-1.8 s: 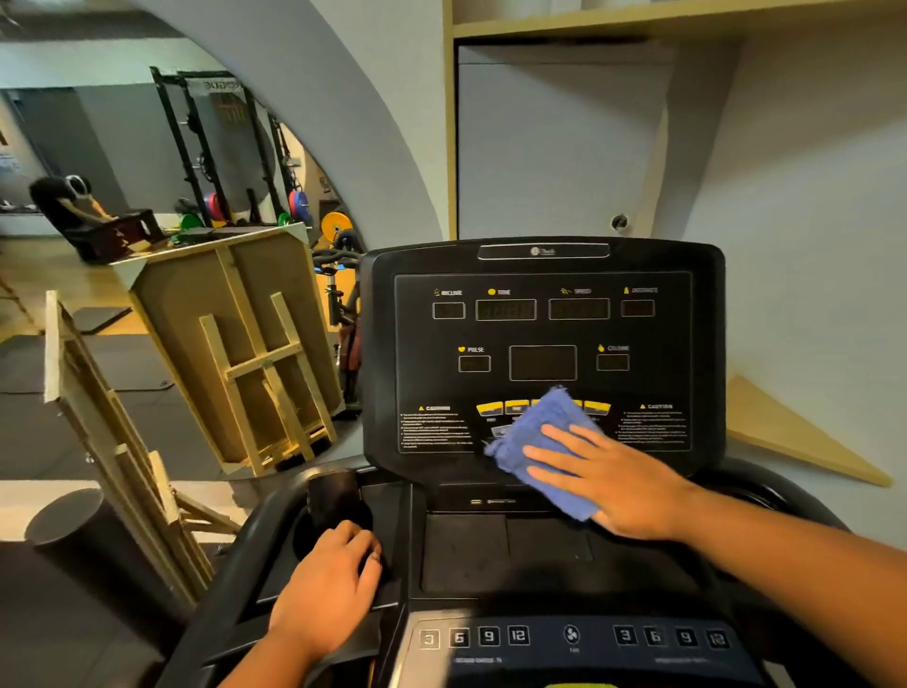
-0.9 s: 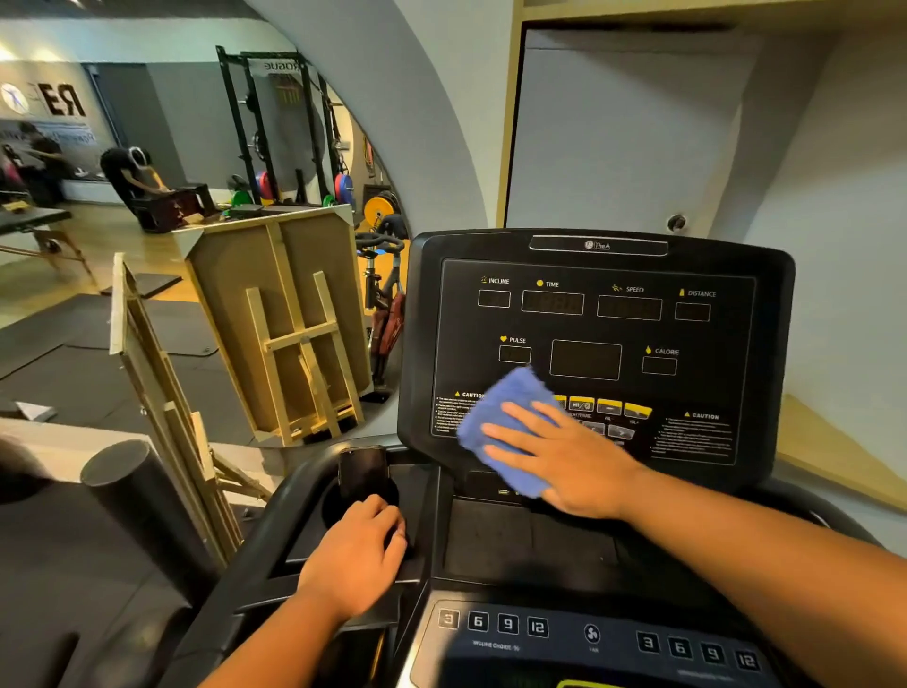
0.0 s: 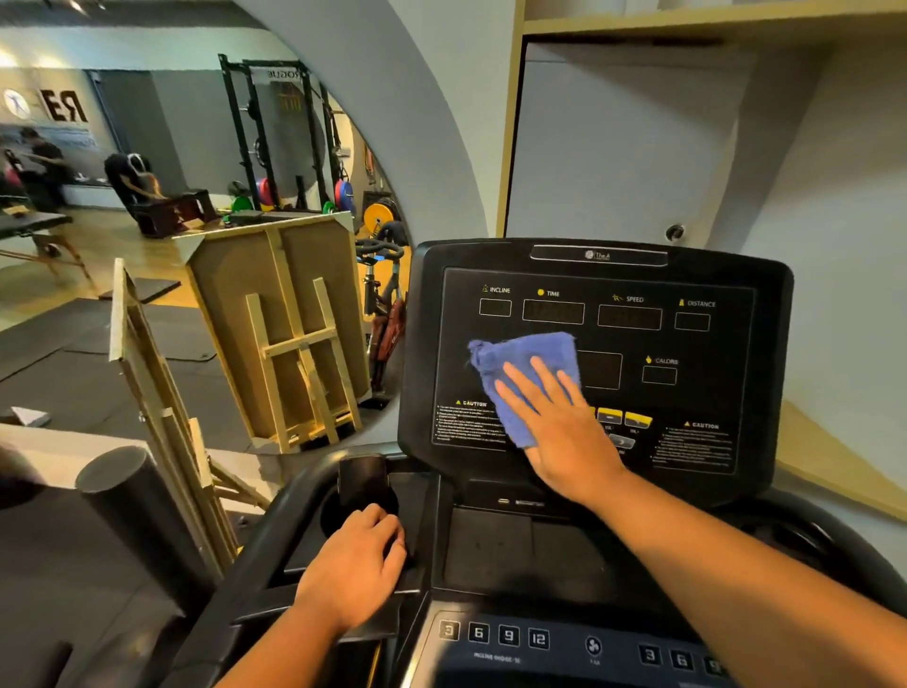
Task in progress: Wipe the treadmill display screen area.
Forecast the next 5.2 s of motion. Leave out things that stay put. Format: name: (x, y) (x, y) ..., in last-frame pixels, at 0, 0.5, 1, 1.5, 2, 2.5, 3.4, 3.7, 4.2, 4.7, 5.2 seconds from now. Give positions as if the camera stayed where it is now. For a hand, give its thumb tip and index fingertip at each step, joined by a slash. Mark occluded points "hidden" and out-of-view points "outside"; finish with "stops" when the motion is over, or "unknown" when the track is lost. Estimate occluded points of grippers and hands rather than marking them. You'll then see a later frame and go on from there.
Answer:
blue cleaning cloth: (529, 383) (666, 445) (728, 484) (742, 380) (751, 328) (728, 305) (625, 332) (545, 273) (522, 385) (715, 430) (479, 448)
left hand: (404, 533)/(408, 534) (405, 535)/(410, 536) (406, 541)/(409, 546) (405, 543)/(407, 543) (421, 533)/(416, 531) (423, 532)/(420, 532) (418, 535)/(415, 540) (421, 528)/(416, 530) (413, 538)/(412, 536) stops
right hand: (527, 439)/(504, 380) (634, 496)/(634, 425) (686, 531)/(703, 462) (685, 416)/(724, 360) (685, 340)/(735, 307) (668, 327)/(703, 285) (602, 382)/(607, 318) (488, 291)/(531, 251) (527, 430)/(505, 379) (657, 408)/(708, 406) (444, 476)/(456, 434)

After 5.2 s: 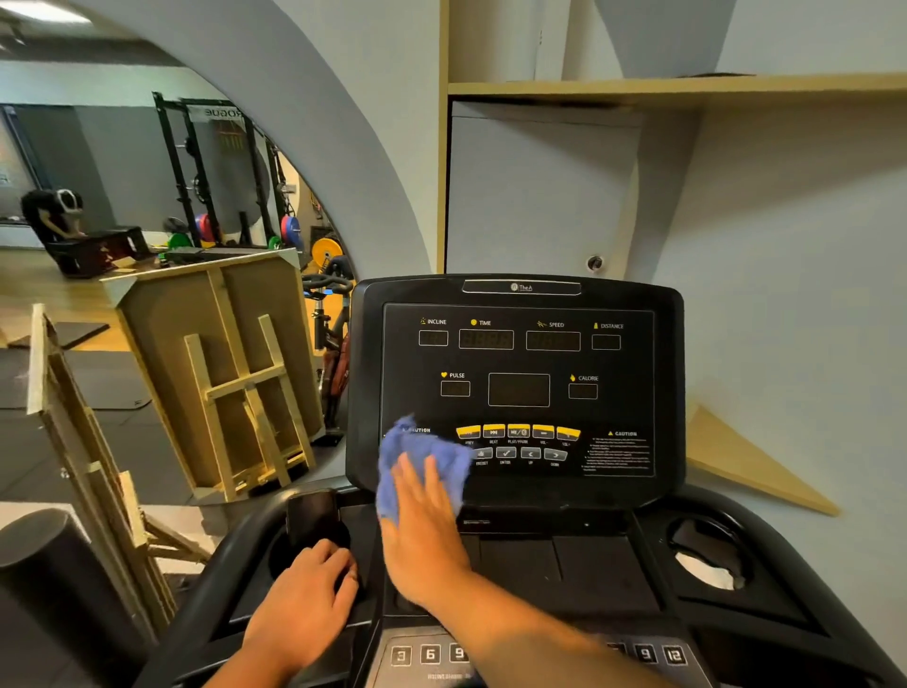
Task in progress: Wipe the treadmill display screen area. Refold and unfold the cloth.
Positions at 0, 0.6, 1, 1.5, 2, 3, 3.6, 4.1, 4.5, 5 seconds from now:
blue cleaning cloth: (422, 474) (505, 616) (531, 625) (545, 676) (551, 668) (532, 668) (544, 654) (583, 622) (629, 575) (698, 478)
left hand: (360, 567)/(364, 570) (473, 577)/(472, 567) (486, 566)/(495, 554) (466, 635)/(482, 583) (500, 620)/(505, 609) (491, 651)/(500, 593) (496, 601)/(493, 603) (543, 499)/(530, 506) (508, 450)/(519, 458) (350, 590)/(352, 602)
right hand: (389, 505)/(400, 462) (528, 549)/(503, 555) (590, 585)/(549, 578) (592, 662)/(580, 545) (579, 601)/(559, 627) (591, 619)/(588, 586) (612, 647)/(607, 648) (709, 536)/(562, 552) (689, 559)/(616, 530) (706, 448)/(682, 454)

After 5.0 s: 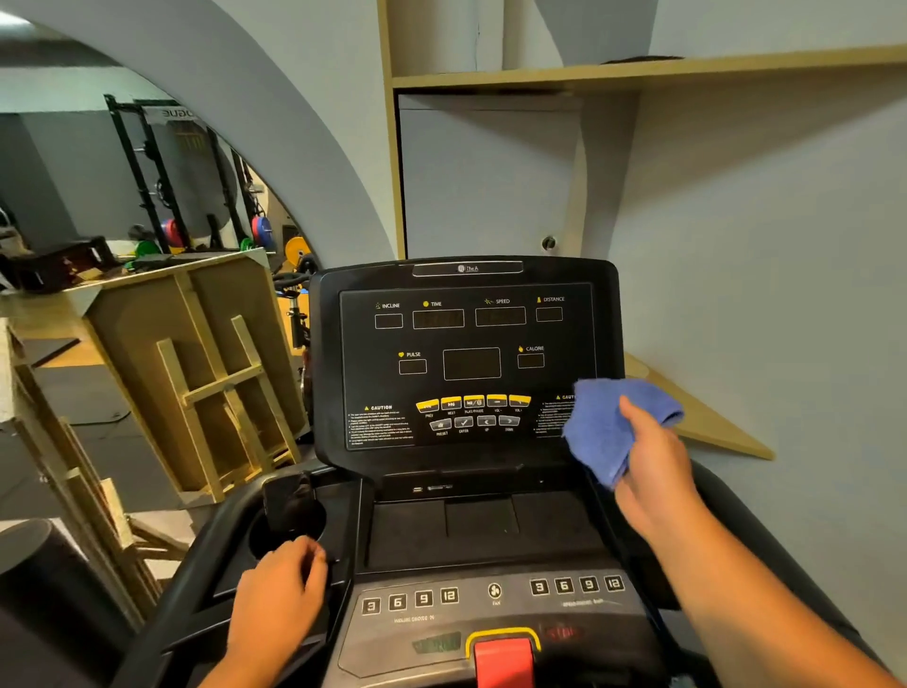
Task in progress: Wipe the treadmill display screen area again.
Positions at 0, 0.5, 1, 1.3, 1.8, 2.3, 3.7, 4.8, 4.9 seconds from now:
blue cleaning cloth: (618, 424) (587, 321) (579, 310) (466, 321) (411, 300) (372, 303) (460, 370) (506, 402) (434, 421)
left hand: (322, 552)/(324, 562) (329, 523)/(328, 544) (323, 521)/(318, 550) (329, 520)/(327, 546) (328, 518)/(321, 543) (321, 520)/(317, 544) (315, 526)/(317, 552) (322, 521)/(330, 540) (322, 520)/(331, 536)
right hand: (620, 396)/(607, 406) (541, 313)/(581, 298) (534, 329)/(568, 298) (424, 354)/(446, 306) (370, 335)/(389, 289) (332, 341)/(349, 292) (448, 410)/(445, 358) (452, 418)/(494, 390) (391, 457)/(415, 409)

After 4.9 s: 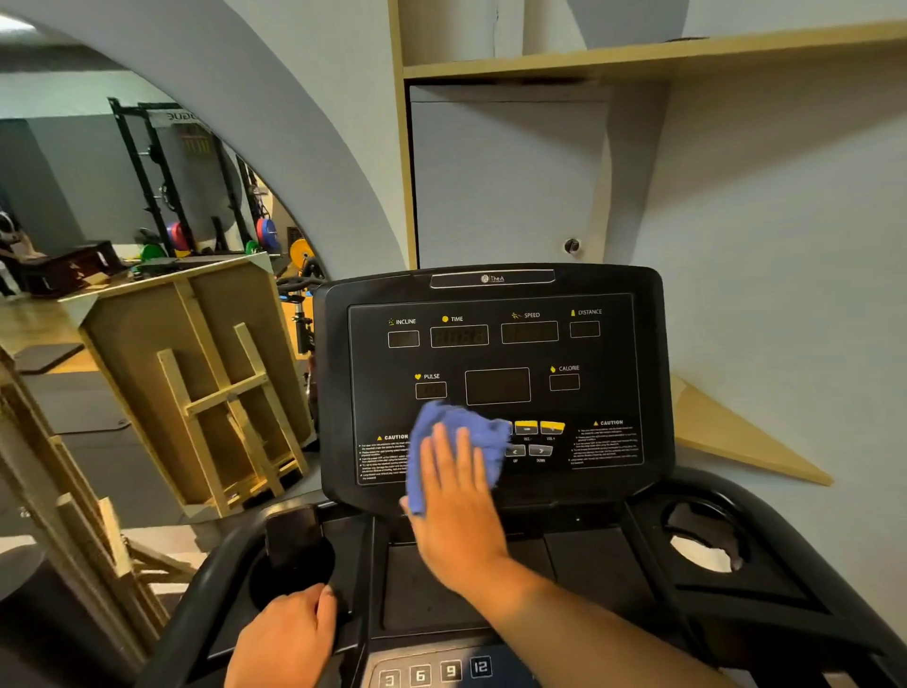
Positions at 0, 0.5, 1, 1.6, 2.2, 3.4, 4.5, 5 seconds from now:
blue cleaning cloth: (456, 454) (499, 449) (466, 480) (507, 483) (619, 476) (523, 477) (429, 392) (434, 330)
left hand: (330, 570)/(340, 587) (330, 576)/(332, 609) (324, 577)/(327, 619) (323, 577)/(328, 617) (327, 578)/(340, 604) (325, 581)/(329, 620) (321, 585)/(321, 628) (319, 581)/(318, 620)
right hand: (408, 496)/(434, 440) (442, 477)/(479, 433) (473, 536)/(448, 479) (511, 536)/(484, 484) (595, 520)/(594, 463) (529, 523)/(496, 486) (407, 443)/(396, 386) (408, 370)/(407, 321)

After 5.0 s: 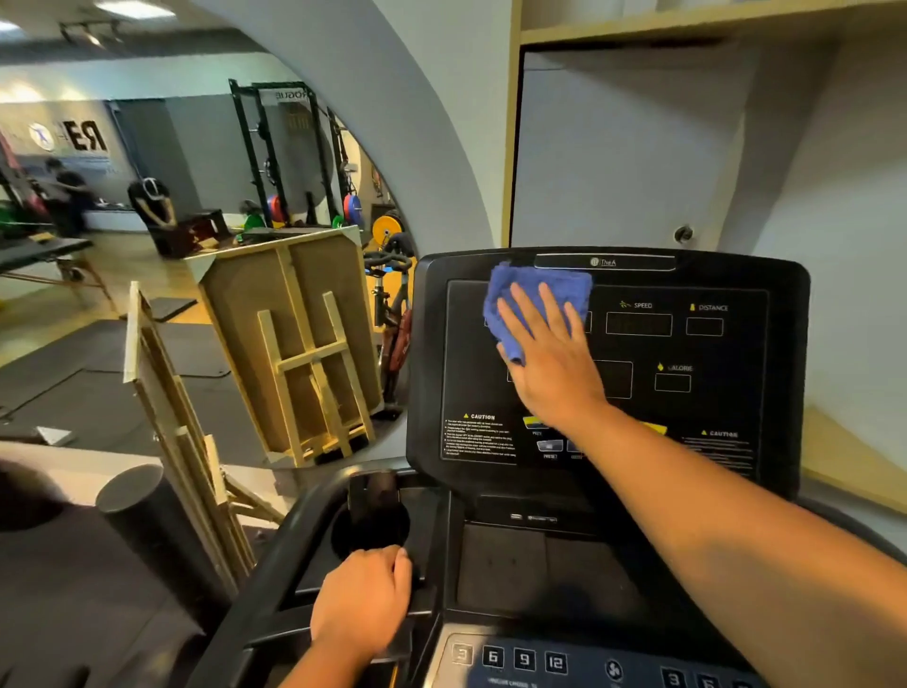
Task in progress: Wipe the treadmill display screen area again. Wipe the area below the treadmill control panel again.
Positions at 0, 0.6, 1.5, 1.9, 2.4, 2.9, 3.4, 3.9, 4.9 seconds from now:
blue cleaning cloth: (536, 309) (646, 364) (584, 457) (767, 487) (862, 662) outside outside outside outside
left hand: (402, 541)/(398, 576) (405, 539)/(406, 560) (405, 537)/(410, 562) (405, 535)/(407, 569) (395, 678)/(397, 620) outside outside outside outside
right hand: (503, 348)/(508, 297) (594, 401)/(612, 345) (577, 512)/(551, 457) (741, 513)/(738, 466) outside/(866, 661) outside/(603, 652) outside/(661, 682) outside outside

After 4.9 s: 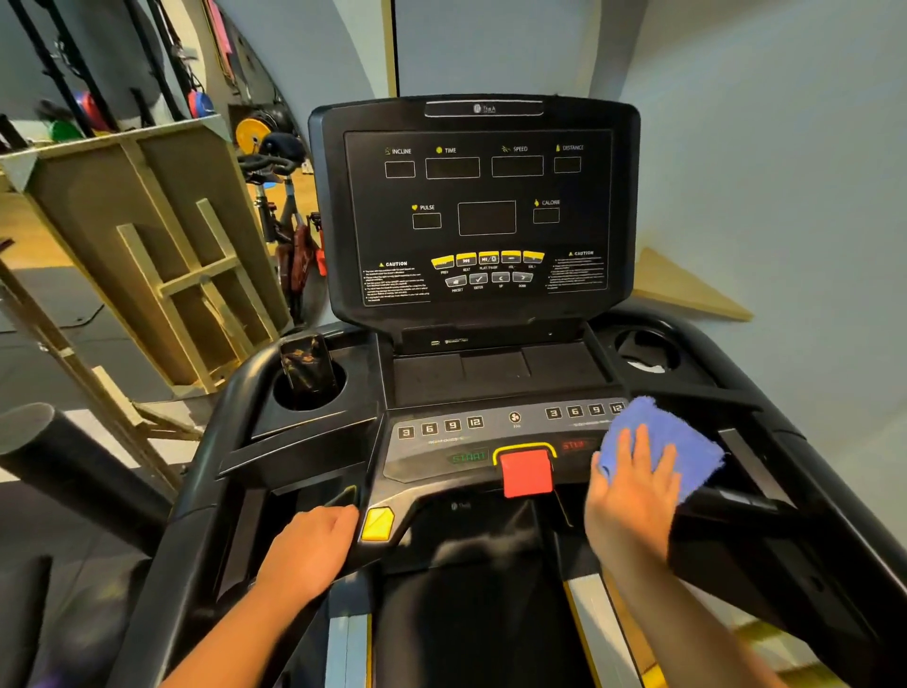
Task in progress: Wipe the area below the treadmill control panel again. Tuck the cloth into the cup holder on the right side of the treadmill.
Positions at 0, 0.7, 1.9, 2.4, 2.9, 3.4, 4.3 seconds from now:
blue cleaning cloth: (658, 451) (542, 429) (515, 422) (533, 420) (629, 422) (592, 566) (662, 475)
left hand: (342, 503)/(351, 542) (344, 506)/(355, 542) (342, 506)/(351, 544) (342, 507)/(349, 542) (340, 508)/(341, 547) (419, 457)/(421, 449) (629, 467)/(631, 431)
right hand: (597, 470)/(628, 434) (490, 444)/(502, 415) (476, 446)/(477, 400) (502, 445)/(496, 405) (613, 459)/(614, 419) (596, 517)/(598, 548) (728, 477)/(694, 451)

